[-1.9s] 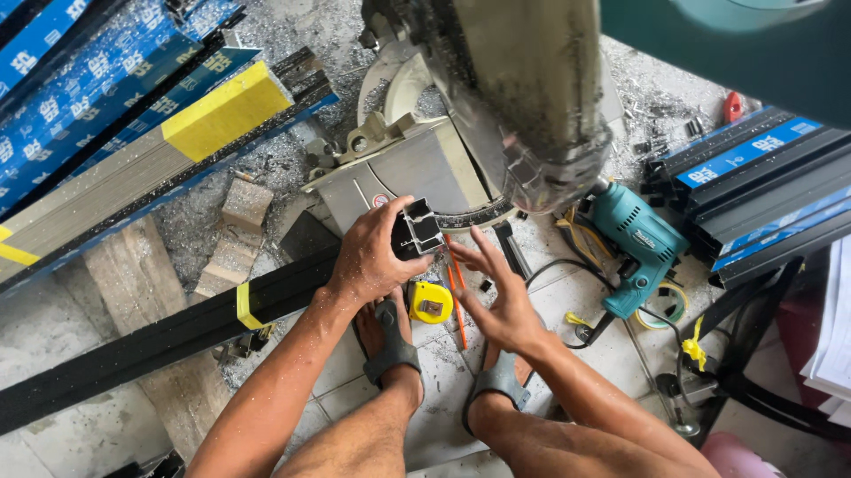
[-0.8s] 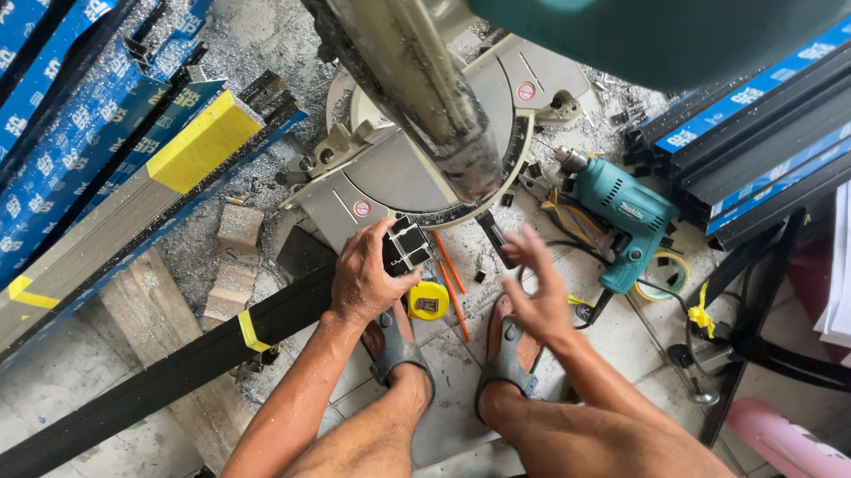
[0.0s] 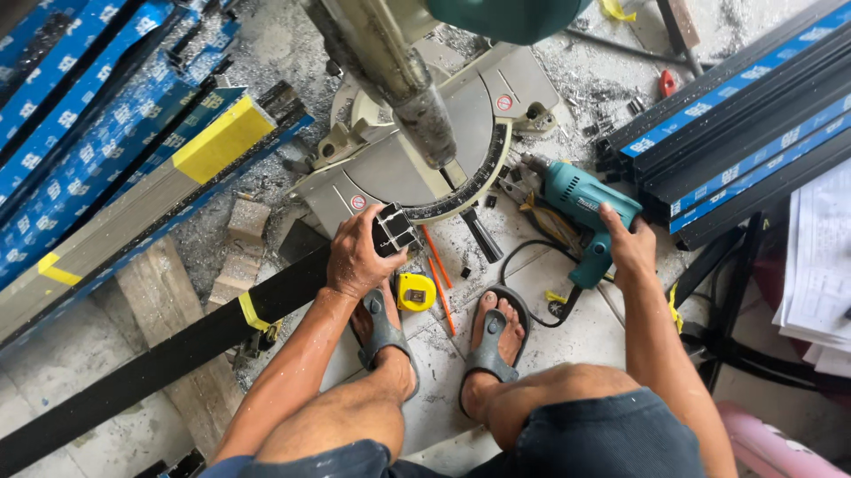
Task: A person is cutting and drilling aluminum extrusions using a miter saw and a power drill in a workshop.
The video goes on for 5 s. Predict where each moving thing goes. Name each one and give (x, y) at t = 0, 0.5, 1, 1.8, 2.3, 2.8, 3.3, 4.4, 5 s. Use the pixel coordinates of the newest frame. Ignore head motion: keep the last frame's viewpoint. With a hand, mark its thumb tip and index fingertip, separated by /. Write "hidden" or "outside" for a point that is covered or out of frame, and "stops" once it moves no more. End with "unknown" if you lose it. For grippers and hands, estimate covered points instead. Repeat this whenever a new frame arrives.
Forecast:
long black aluminum extrusion: (179, 351) (170, 356) (165, 362) (168, 362) (172, 364) (169, 365) (169, 364) (183, 360) (183, 361)
teal power drill: (592, 206) (730, 264) (445, 284) (355, 236) (351, 232) (349, 235) (351, 235) stops
left hand: (403, 247)/(380, 204) (407, 247)/(386, 207) (408, 248)/(387, 208) (410, 247)/(378, 208) (411, 244)/(384, 218) (402, 241)/(384, 228) (400, 247)/(385, 230) (413, 241)/(391, 224) (378, 260)/(358, 243)
right hand: (605, 203)/(617, 210) (774, 297)/(718, 260) (446, 334)/(469, 258) (342, 276)/(373, 203) (334, 265)/(372, 207) (334, 261)/(374, 207) (342, 262)/(375, 202) (350, 251)/(373, 204) (354, 250)/(373, 201)

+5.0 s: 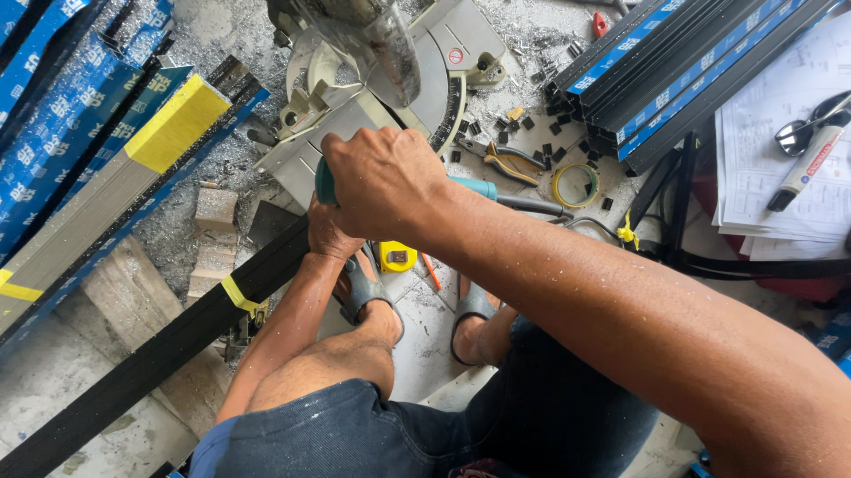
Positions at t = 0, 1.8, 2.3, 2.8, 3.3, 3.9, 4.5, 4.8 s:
long black aluminum extrusion: (173, 347) (176, 345) (173, 352) (174, 352) (166, 359) stops
teal power drill: (328, 181) (315, 184) (358, 177) (350, 182) (346, 198) (339, 212) (333, 208) (332, 211)
left hand: (353, 224)/(330, 211) (296, 182)/(326, 164) (358, 222)/(344, 227) (359, 223)/(344, 234) (352, 221)/(333, 180) (359, 218)/(340, 177) (372, 217)/(341, 176) (371, 214)/(346, 177)
right hand: (332, 201)/(342, 154) (328, 220)/(345, 169) (375, 209)/(390, 162) (365, 209)/(383, 164) (361, 220)/(372, 178) (346, 230)/(369, 197) (344, 233)/(356, 191) (342, 233)/(357, 194)

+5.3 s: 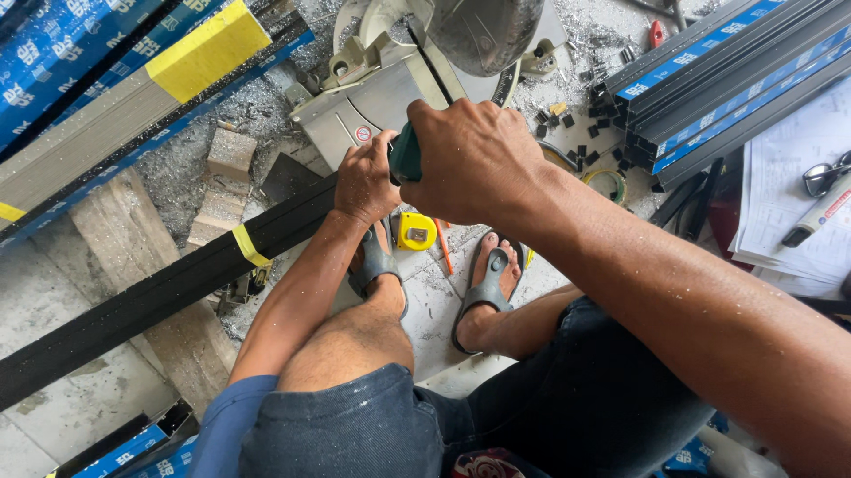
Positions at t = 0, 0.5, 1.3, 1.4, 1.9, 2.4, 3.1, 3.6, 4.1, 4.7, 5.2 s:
long black aluminum extrusion: (173, 288) (175, 290) (178, 289) (180, 288) (182, 287) (186, 283) (170, 277) (166, 250) (147, 250) (157, 273) (154, 282)
teal power drill: (404, 155) (405, 156) (405, 157) (405, 157) (404, 157) (406, 159) (468, 126) (501, 115) (436, 125) (420, 126) (424, 131)
short aluminum profile piece: hidden hidden hidden hidden hidden hidden (397, 153) (375, 148) (423, 253) (413, 282) (413, 282)
left hand: (407, 174)/(396, 129) (409, 173)/(395, 128) (398, 171)/(395, 127) (400, 171)/(395, 127) (399, 170)/(395, 126) (401, 168)/(396, 126) (411, 176)/(392, 131) (399, 165)/(370, 113) (423, 272)/(440, 221) (355, 217)/(318, 176) (353, 213)/(319, 177)
right hand: (396, 189)/(424, 123) (396, 191)/(421, 125) (397, 191)/(424, 128) (399, 190)/(425, 130) (396, 190)/(426, 133) (402, 192)/(427, 140) (444, 171)/(478, 113) (504, 151)/(520, 113) (432, 155)/(457, 121) (415, 158)/(447, 118) (406, 171)/(439, 102)

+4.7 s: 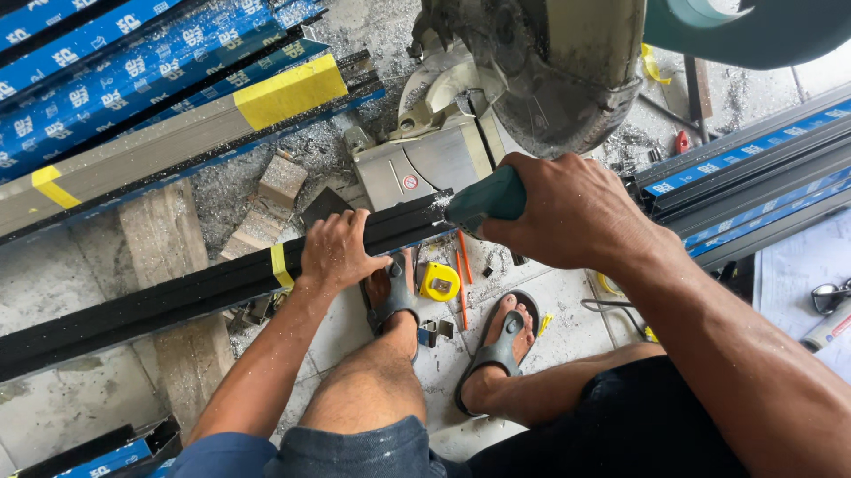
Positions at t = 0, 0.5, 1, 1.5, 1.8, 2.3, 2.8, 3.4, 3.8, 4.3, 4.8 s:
long black aluminum extrusion: (213, 289) (212, 299) (208, 304) (202, 310) (201, 311) (202, 314) (201, 311) (203, 311) (198, 314) (199, 313) (233, 299)
teal power drill: (489, 199) (492, 205) (489, 207) (493, 206) (497, 208) (473, 198) (476, 193) (470, 195) (476, 191) (474, 182) (670, 265)
right hand: (481, 227)/(512, 196) (470, 236)/(506, 180) (469, 235)/(503, 180) (477, 226)/(513, 188) (484, 226)/(520, 189) (459, 225)/(491, 174) (463, 217)/(500, 155) (456, 219)/(491, 161) (464, 207)/(507, 158) (459, 199)/(496, 157) (672, 264)/(681, 257)

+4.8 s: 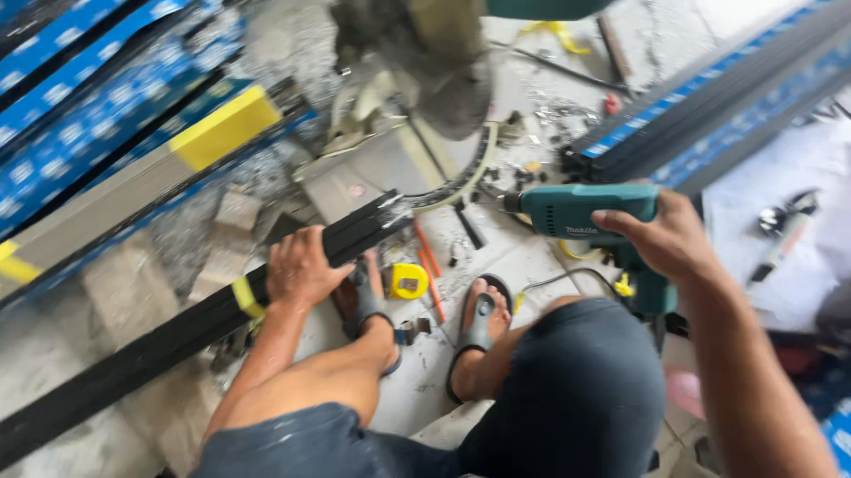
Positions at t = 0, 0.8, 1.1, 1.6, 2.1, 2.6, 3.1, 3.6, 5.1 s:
long black aluminum extrusion: (186, 331) (193, 359) (205, 352) (163, 376) (85, 433) (108, 416) (194, 338) (194, 313) (219, 298)
teal power drill: (594, 216) (579, 281) (572, 280) (568, 271) stops
left hand: (351, 267)/(319, 232) (341, 292)/(333, 282) (356, 288)/(341, 284) (371, 293)/(349, 268) (330, 330)/(292, 272) (303, 333)/(265, 276) (306, 305)/(276, 250) (288, 290)/(265, 251) (383, 295)/(379, 277)
right hand: (599, 215)/(607, 208) (589, 277)/(587, 286) (594, 288)/(605, 299) (464, 270)/(471, 230) (413, 283)/(398, 224) (438, 201)/(456, 217) (431, 164)/(446, 162) (439, 291)/(437, 280) (427, 337)/(417, 327)

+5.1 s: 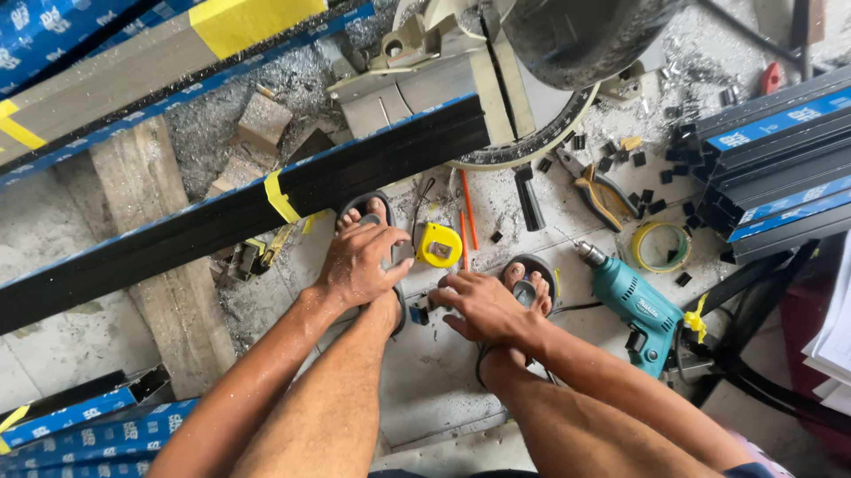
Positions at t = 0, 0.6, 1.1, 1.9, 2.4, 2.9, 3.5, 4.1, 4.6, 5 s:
yellow tape measure: (439, 246) (443, 245) (435, 274) (349, 246) (348, 233) stops
orange pencil: (464, 242) (474, 245) (491, 248) (544, 122) (532, 108) (517, 181) (527, 158) (518, 152) stops
left hand: (407, 259)/(407, 239) (435, 270)/(457, 227) (453, 265)/(463, 256) (369, 194)/(338, 162) (355, 175)/(351, 156) stops
right hand: (445, 315)/(437, 302) (469, 267)/(479, 236) (455, 259)/(452, 250) (493, 129)/(505, 110) (482, 121)/(499, 100) (501, 158)/(473, 133) (460, 140)/(454, 134) stops

